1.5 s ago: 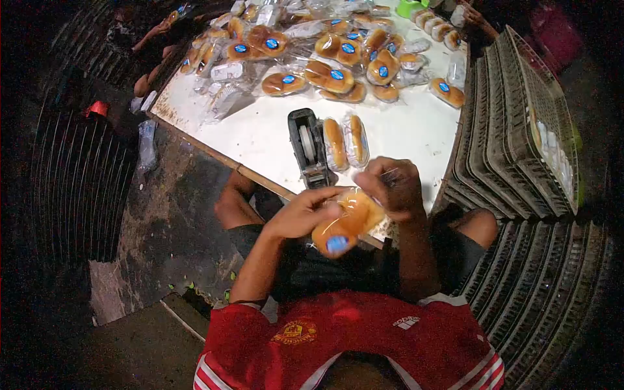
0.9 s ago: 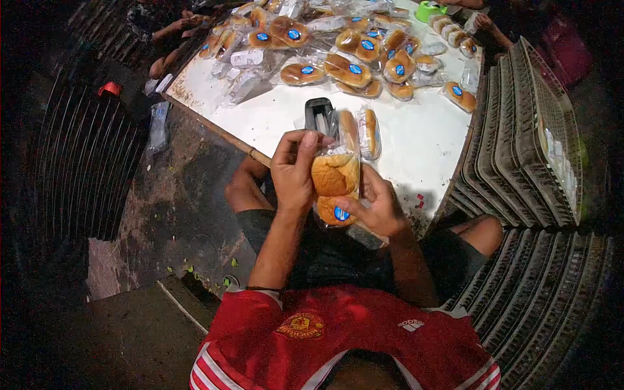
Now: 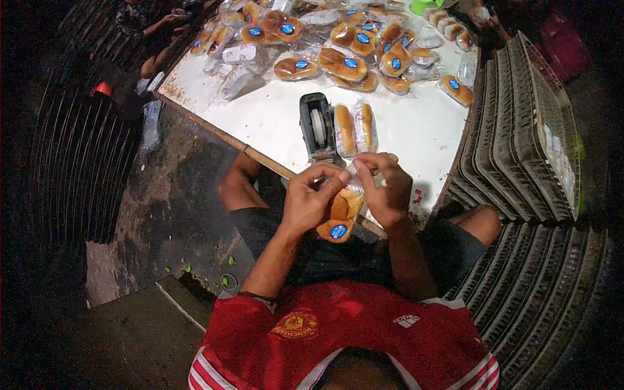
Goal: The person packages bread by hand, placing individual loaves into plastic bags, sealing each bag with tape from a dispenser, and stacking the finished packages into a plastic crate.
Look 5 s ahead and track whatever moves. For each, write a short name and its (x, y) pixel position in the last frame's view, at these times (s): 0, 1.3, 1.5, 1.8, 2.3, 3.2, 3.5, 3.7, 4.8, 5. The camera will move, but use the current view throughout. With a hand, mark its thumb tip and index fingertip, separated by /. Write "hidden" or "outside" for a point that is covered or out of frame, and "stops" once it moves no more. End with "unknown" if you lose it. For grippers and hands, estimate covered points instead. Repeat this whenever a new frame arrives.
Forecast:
bagged bread with blue sticker: (340, 213) (296, 180) (314, 183) (329, 195) (389, 116) (383, 119) stops
bagged bread with blue sticker: (342, 64) (342, 64) (342, 64) (342, 64) (345, 65) (360, 177) (365, 180) (349, 191) (319, 188) (298, 176)
left hand: (345, 178)/(343, 175) (311, 189)/(295, 154) (324, 198)/(314, 157) (345, 213)/(344, 175) (337, 55)/(317, 65) (346, 119)/(349, 124) (359, 140)/(339, 120) (372, 177)/(364, 165) (336, 199)/(323, 155) (315, 185)/(300, 147)
right hand: (357, 166)/(361, 155) (330, 175)/(336, 177) (341, 187)/(351, 191) (336, 201)/(341, 181) (385, 135)/(398, 118) (361, 167)/(385, 135) (376, 147)/(370, 145) (385, 151)/(369, 146) (321, 183)/(322, 153) (317, 147)/(328, 151)

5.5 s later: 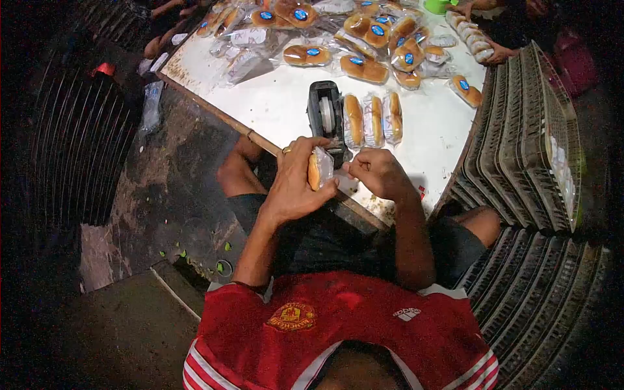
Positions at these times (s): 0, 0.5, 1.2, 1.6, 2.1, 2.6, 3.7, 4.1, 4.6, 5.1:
bagged bread with blue sticker: (320, 169) (337, 191) (407, 115) stops
bagged bread with blue sticker: (307, 56) (307, 56) (307, 56) (306, 58) (380, 128) (367, 178) (348, 189) (317, 177) (306, 165) (338, 198)
left hand: (332, 183)/(323, 144) (330, 178)/(362, 162) (284, 39)/(284, 45) (297, 51)/(287, 61) (377, 113)/(370, 95) (364, 125)/(350, 113) (348, 159)/(344, 162) (335, 192)/(326, 146) (321, 176)/(311, 140) (347, 200)/(359, 169)
right hand: (348, 169)/(357, 176) (360, 196)/(342, 165) (403, 129)/(416, 116) (385, 142)/(400, 122) (370, 140)/(396, 108) (372, 147)/(379, 124) (355, 167)/(362, 169) (328, 166)/(333, 144) (344, 162)/(351, 167) (351, 205)/(335, 169)

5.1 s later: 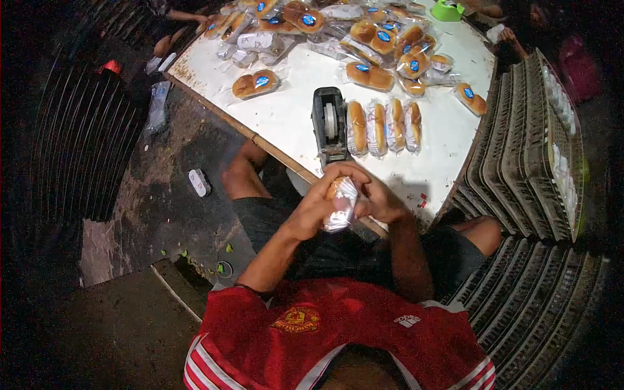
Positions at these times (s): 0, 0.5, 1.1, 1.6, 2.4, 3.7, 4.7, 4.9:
bagged bread with blue sticker: (339, 204) (433, 120) (427, 127) stops
bagged bread with blue sticker: (255, 84) (254, 84) (369, 156) (368, 195) (351, 201) (313, 171) (378, 153) (458, 111)
left hand: (348, 206)/(360, 176) (268, 83)/(257, 64) (338, 125)/(328, 92) (377, 139)/(377, 137) (366, 170)/(361, 166) (325, 182)/(315, 145) (341, 144)/(349, 130) (367, 136)/(358, 126)
right hand: (351, 211)/(337, 175) (429, 132)/(443, 121) (375, 158)/(380, 125) (370, 169)/(378, 144) (375, 159)/(380, 143) (330, 141)/(336, 147) (403, 155)/(396, 145) (447, 119)/(461, 115)

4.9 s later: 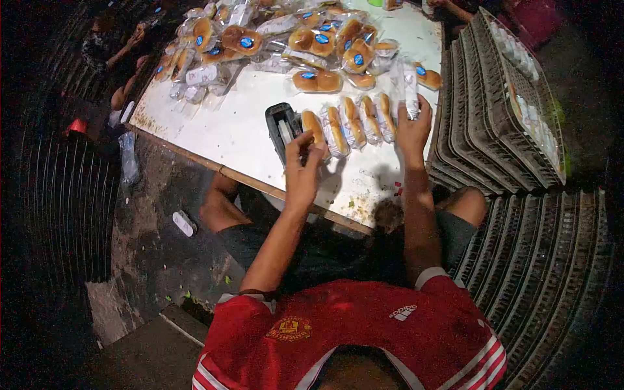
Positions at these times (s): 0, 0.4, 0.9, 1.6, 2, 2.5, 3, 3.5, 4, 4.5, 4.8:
bagged bread with blue sticker: (409, 93) (398, 105) (398, 112) stops
bagged bread with blue sticker: (184, 223) (184, 223) (176, 219) (165, 198) (275, 210) (325, 221) (332, 222) (317, 212) (275, 200) (278, 199) (316, 209)
left hand: (320, 144)/(311, 136) (331, 131)/(305, 115) (189, 207)/(178, 213) (152, 211)/(160, 211) (257, 186)/(265, 175) (306, 166)/(293, 149) (338, 193)/(333, 187) (308, 188)/(303, 190) (295, 204)/(276, 172) (293, 205)/(277, 171) (329, 221)/(324, 186)
right hand: (399, 104)/(413, 95) (367, 119)/(390, 97) (372, 116)/(395, 101) (248, 179)/(249, 143) (278, 217)/(283, 183) (326, 183)/(323, 175) (345, 177)/(347, 166) (317, 194)/(333, 200) (287, 160)/(300, 153) (319, 186)/(326, 189) (326, 218)/(324, 191)

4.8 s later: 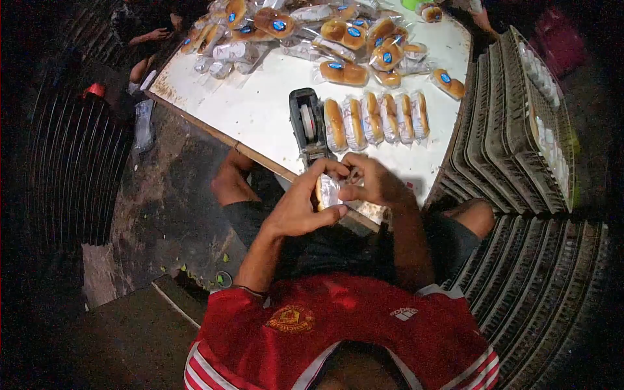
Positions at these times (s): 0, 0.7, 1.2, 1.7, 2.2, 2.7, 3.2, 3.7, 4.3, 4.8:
bagged bread with blue sticker: (371, 118) (371, 118) (386, 115) (493, 35) (555, 111) (547, 103) hidden hidden hidden hidden
bagged bread with blue sticker: (388, 118) (388, 118) (401, 117) (498, 44) (555, 116) (541, 108) hidden hidden hidden hidden
bagged bread with blue sticker: (404, 118) (404, 118) (418, 113) (520, 58) (561, 123) (549, 114) hidden hidden hidden hidden
bagged bread with blue sticker: (419, 115) (419, 115) (430, 108) (535, 68) (566, 128) (555, 120) hidden hidden hidden hidden
bagged bread with blue sticker: (330, 193) (431, 110) (443, 104) (551, 80) (572, 133) (562, 128) hidden hidden hidden hidden
bagged bread with blue sticker: (334, 125) (334, 118) (344, 105) outside (531, 89) (532, 91) hidden hidden hidden hidden
bagged bread with blue sticker: (353, 123) (353, 123) (369, 113) (474, 13) (549, 102) (542, 98) hidden hidden hidden hidden
pile of bagged breads: (310, 32) (310, 32) (310, 32) (310, 32) (310, 32) (310, 32) (314, 29) (332, 35) (320, 40) (324, 46)
left hand: (341, 206)/(341, 171) (364, 122)/(336, 114) (374, 121)/(339, 99) (474, 38)/outside (549, 109)/(545, 75) (535, 115)/(536, 90) (304, 14)/(292, 24) (367, 20)/(356, 22) outside (231, 7)/(233, 12)
right hand: (338, 203)/(339, 178) (423, 117)/(440, 109) (411, 124)/(438, 99) (507, 63)/(551, 59) (559, 127)/(570, 122) (546, 125)/(549, 123) (540, 125)/(544, 116) (535, 126)/(539, 118) (544, 131)/(543, 123) (546, 130)/(544, 123)

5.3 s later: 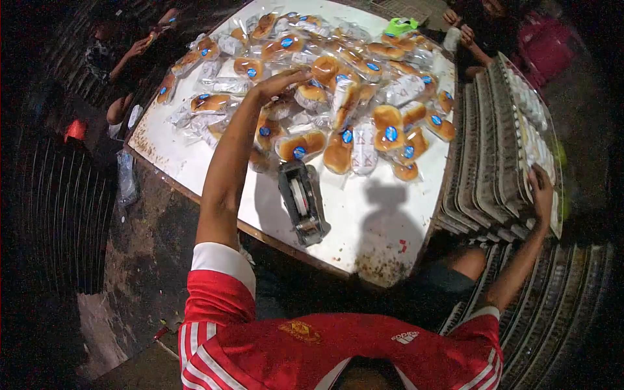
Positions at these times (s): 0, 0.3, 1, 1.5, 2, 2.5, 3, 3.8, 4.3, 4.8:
bagged bread with blue sticker: hidden (294, 110) (309, 112) (365, 271) (358, 268) (347, 281) (358, 287) (352, 303) (311, 295) (287, 280)
left hand: (311, 78)/(306, 71) (311, 137)/(297, 109) (322, 123)/(296, 101) (361, 251)/(356, 237) (372, 273)/(353, 245) (330, 260)/(328, 249) (351, 256)/(332, 241) (349, 273)/(347, 269) (317, 286)/(297, 269) (303, 283)/(284, 254)
right hand: (530, 173)/(534, 165) (544, 188)/(556, 183) (397, 249)/(397, 226) (367, 273)/(371, 242) (366, 292)/(399, 257) (340, 288)/(347, 251) (362, 265)/(364, 247) (361, 274)/(362, 269) (321, 299)/(309, 260) (305, 238)/(310, 240)

